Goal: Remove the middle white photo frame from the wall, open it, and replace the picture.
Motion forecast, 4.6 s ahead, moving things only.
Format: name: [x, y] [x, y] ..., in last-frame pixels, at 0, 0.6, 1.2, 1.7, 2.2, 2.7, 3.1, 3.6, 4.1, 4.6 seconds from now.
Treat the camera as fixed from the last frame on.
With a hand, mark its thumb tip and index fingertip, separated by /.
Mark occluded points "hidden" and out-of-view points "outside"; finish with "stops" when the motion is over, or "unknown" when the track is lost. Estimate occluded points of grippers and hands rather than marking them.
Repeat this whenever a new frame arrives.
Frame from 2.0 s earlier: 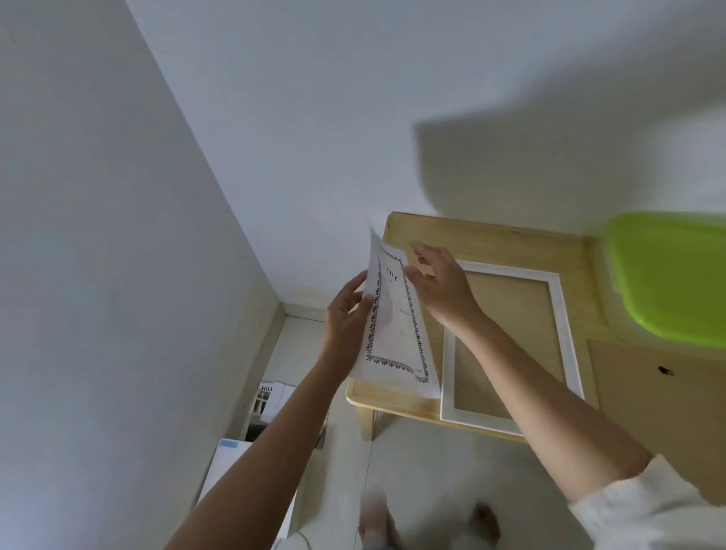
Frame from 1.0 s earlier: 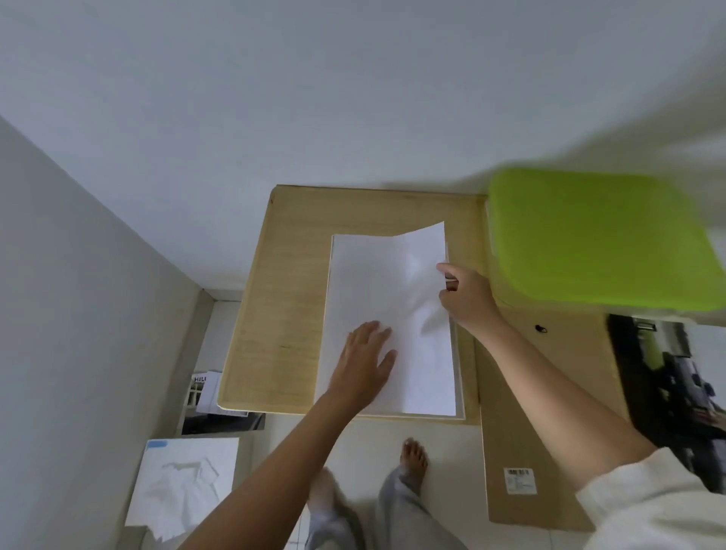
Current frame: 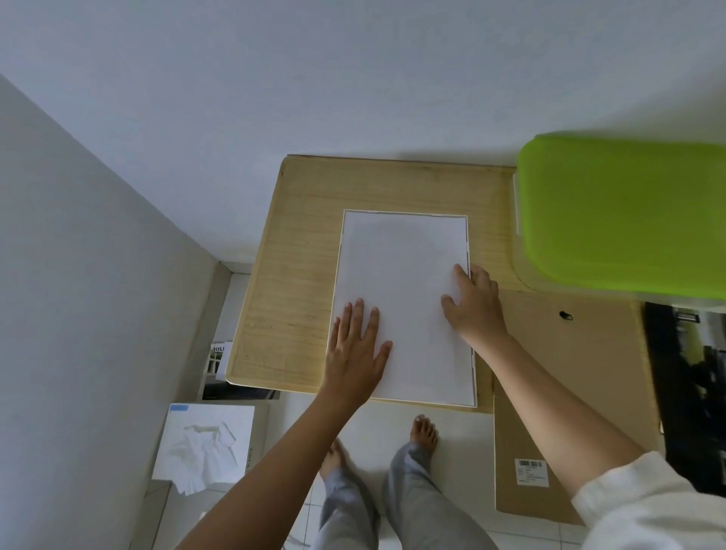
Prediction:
white photo frame: [403, 304] [406, 302] [365, 314] [352, 319] stops
paper sheet printed 'Document Frame A4': [403, 304] [406, 302] [366, 313] [352, 319] stops
brown backing board: [579, 397] [579, 397] [579, 397] [579, 397] [606, 417] [586, 422] [581, 426] [496, 411] [351, 342] [338, 329]
left hand: [385, 345]/[370, 319] [365, 324]/[339, 291] [323, 338]/[298, 304] [363, 324]/[340, 286] [549, 383]/[515, 333] [505, 375]/[477, 337] [499, 364]/[470, 334] [422, 341]/[406, 309] [311, 296]/[301, 270] [310, 289]/[293, 261]
right hand: [449, 294]/[459, 264] [453, 303]/[465, 274] [410, 318]/[424, 287] [455, 329]/[470, 300] [571, 383]/[592, 347] [569, 384]/[597, 352] [607, 394]/[629, 368] [550, 365]/[565, 345] [425, 304]/[434, 282] [407, 302]/[421, 280]

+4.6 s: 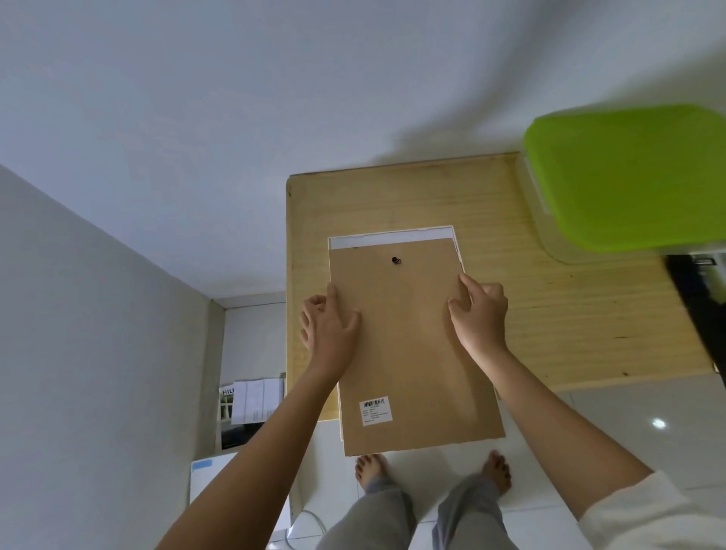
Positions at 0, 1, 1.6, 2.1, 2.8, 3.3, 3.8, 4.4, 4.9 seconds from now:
brown backing board: [407, 340] [406, 337] [408, 338] [408, 336] [411, 335] [410, 327] [408, 318] [409, 313] [413, 315]
left hand: [356, 306]/[329, 280] [350, 322]/[328, 295] [362, 342]/[331, 306] [380, 391]/[331, 335] [404, 444]/[340, 352] [410, 429]/[346, 349] [354, 341]/[331, 311] [354, 306]/[335, 281] [361, 302]/[340, 277]
right hand: [454, 299]/[461, 275] [458, 312]/[468, 281] [454, 324]/[466, 292] [446, 363]/[468, 320] [448, 439]/[470, 341] [450, 416]/[470, 337] [463, 351]/[473, 316] [427, 282]/[426, 259] [367, 280]/[353, 258]

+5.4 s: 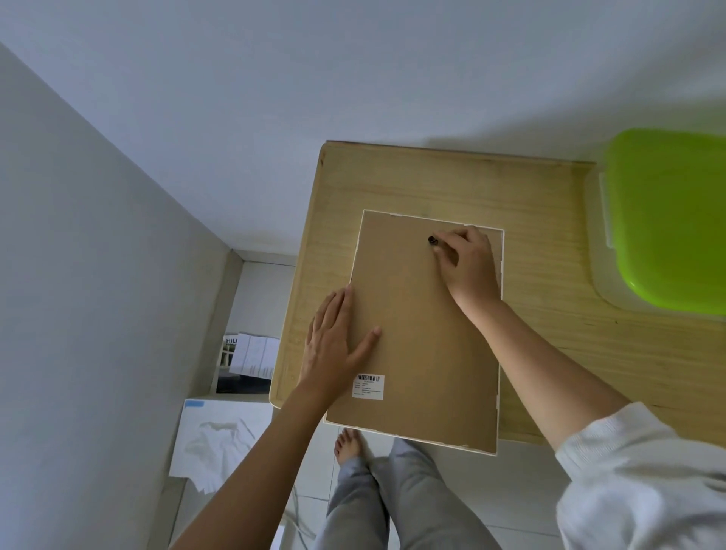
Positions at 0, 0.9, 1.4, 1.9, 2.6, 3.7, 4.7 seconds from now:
left hand: [378, 326]/[347, 281] [377, 332]/[346, 285] [377, 332]/[346, 285] [377, 332]/[346, 285] [376, 333]/[343, 284] [383, 322]/[335, 270] [396, 338]/[354, 287]
right hand: [439, 248]/[435, 233] [426, 245]/[426, 234] [421, 247]/[423, 243] [431, 244]/[429, 241] [429, 240]/[424, 239] [431, 216]/[424, 221] [474, 257]/[480, 245]

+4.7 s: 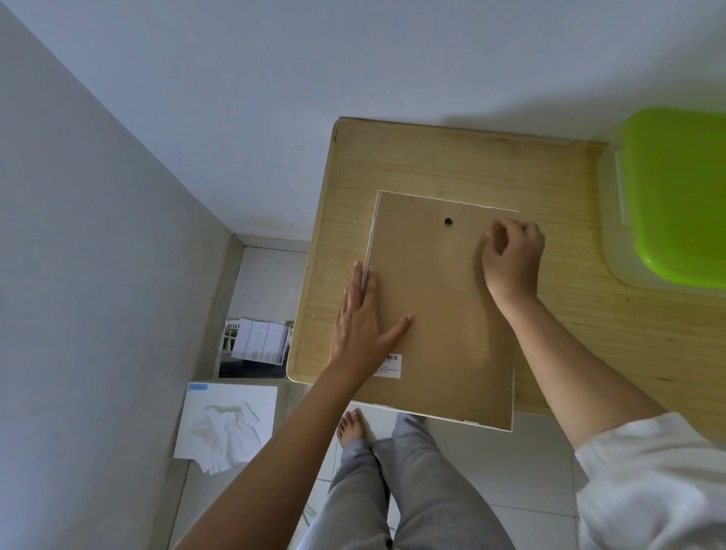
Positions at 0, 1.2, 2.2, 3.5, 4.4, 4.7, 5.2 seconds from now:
white photo frame: [437, 304] [434, 303] [431, 300] [430, 294] [434, 280] stops
brown backing board: [439, 304] [434, 303] [429, 298] [430, 293] [434, 280] stops
left hand: [413, 312]/[370, 262] [418, 318]/[366, 262] [405, 317]/[362, 267] [367, 370]/[346, 316] [374, 359]/[351, 310] [374, 359]/[350, 312] [371, 362]/[343, 310]
right hand: [490, 233]/[495, 222] [489, 245]/[510, 227] [482, 307]/[504, 275] [383, 365]/[404, 310] [437, 346]/[466, 299] [465, 337]/[514, 304] [479, 341]/[512, 305]

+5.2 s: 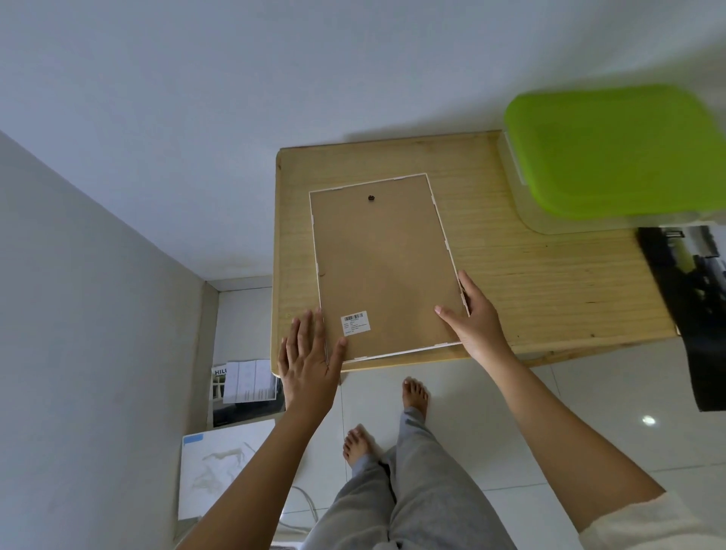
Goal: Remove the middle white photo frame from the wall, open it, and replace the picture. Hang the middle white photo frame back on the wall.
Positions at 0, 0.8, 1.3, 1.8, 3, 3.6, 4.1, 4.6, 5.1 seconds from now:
white photo frame: [383, 262] [398, 116] [377, 151] [405, 120] outside outside outside outside outside
paper sheet printed 'Document Frame A4': hidden hidden [380, 147] [407, 109] outside outside outside outside outside
brown backing board: [383, 262] [406, 154] hidden hidden hidden hidden hidden hidden hidden
left hand: [342, 342]/[311, 307] [431, 2]/outside [308, 104]/[240, 34] [279, 9]/outside unknown
right hand: [435, 308]/[456, 273] [452, 192]/[450, 141] [384, 233]/[380, 195] [532, 55]/[534, 14] unknown

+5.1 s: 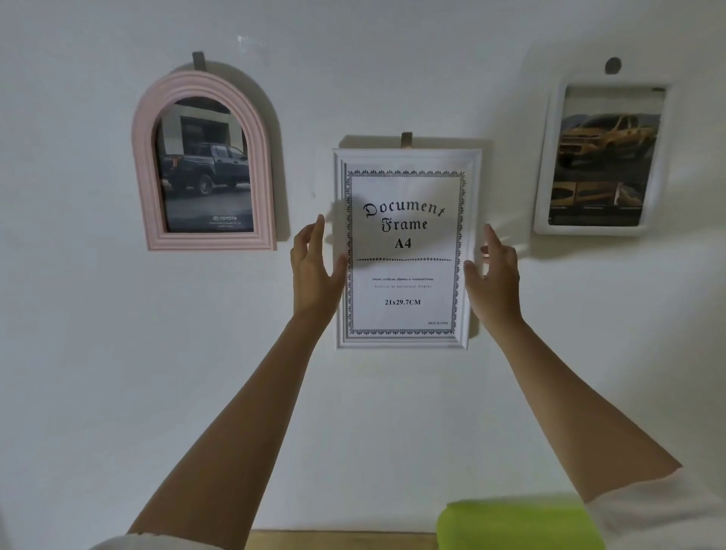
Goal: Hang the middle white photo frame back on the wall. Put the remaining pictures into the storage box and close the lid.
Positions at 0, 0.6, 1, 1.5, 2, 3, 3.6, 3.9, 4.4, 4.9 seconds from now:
green plastic lid: [516, 527] [516, 527] outside outside outside outside stops
left hand: [344, 254]/[319, 216] outside/[428, 501] outside outside outside outside outside outside outside outside
right hand: [470, 261]/[486, 223] outside/[609, 532] outside outside outside outside outside outside outside outside

